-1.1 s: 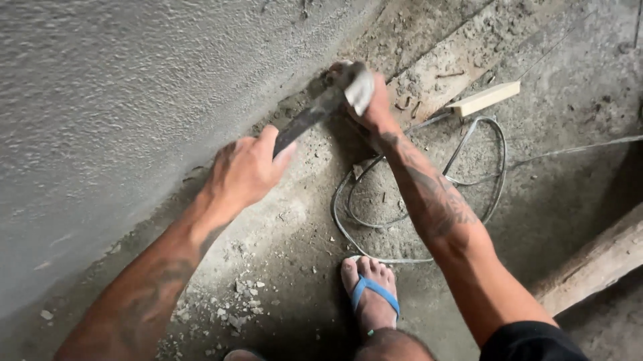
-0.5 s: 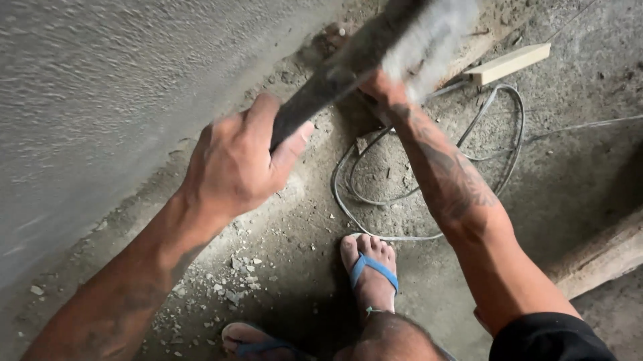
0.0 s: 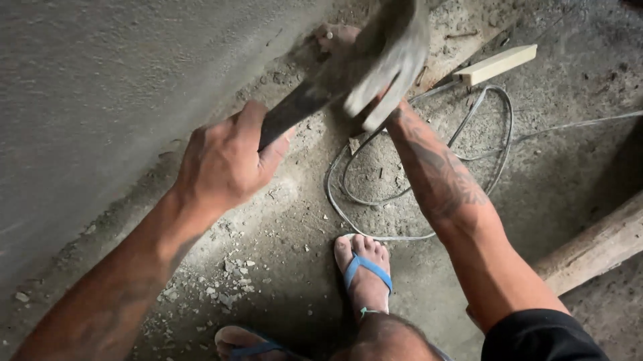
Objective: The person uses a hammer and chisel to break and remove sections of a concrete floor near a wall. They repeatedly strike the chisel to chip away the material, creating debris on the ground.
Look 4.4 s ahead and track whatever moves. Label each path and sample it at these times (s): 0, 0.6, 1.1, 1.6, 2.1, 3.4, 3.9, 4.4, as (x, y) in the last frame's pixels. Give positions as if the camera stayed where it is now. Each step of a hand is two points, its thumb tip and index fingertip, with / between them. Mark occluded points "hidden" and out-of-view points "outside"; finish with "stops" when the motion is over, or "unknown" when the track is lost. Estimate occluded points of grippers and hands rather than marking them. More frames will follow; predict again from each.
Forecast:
claw hammer with black handle: (332, 83) (286, 61) (300, 89) (276, 92) (314, 60) (319, 61) (336, 54) (321, 57)
metal chisel: hidden (356, 49) (343, 48) (328, 46) hidden hidden hidden (373, 40)
left hand: (281, 131)/(266, 127) (265, 111)/(240, 116) (274, 122)/(261, 124) (258, 127)/(246, 144) (285, 118)/(261, 120) (294, 109)/(277, 107) (308, 101)/(285, 101) (303, 94)/(282, 99)
right hand: (308, 77)/(290, 66) (333, 38)/(326, 38) (342, 59)/(328, 49) (319, 48)/(312, 38) (326, 45)/(338, 61) (346, 35)/(352, 44) (361, 27)/(366, 37) (362, 42)/(357, 47)

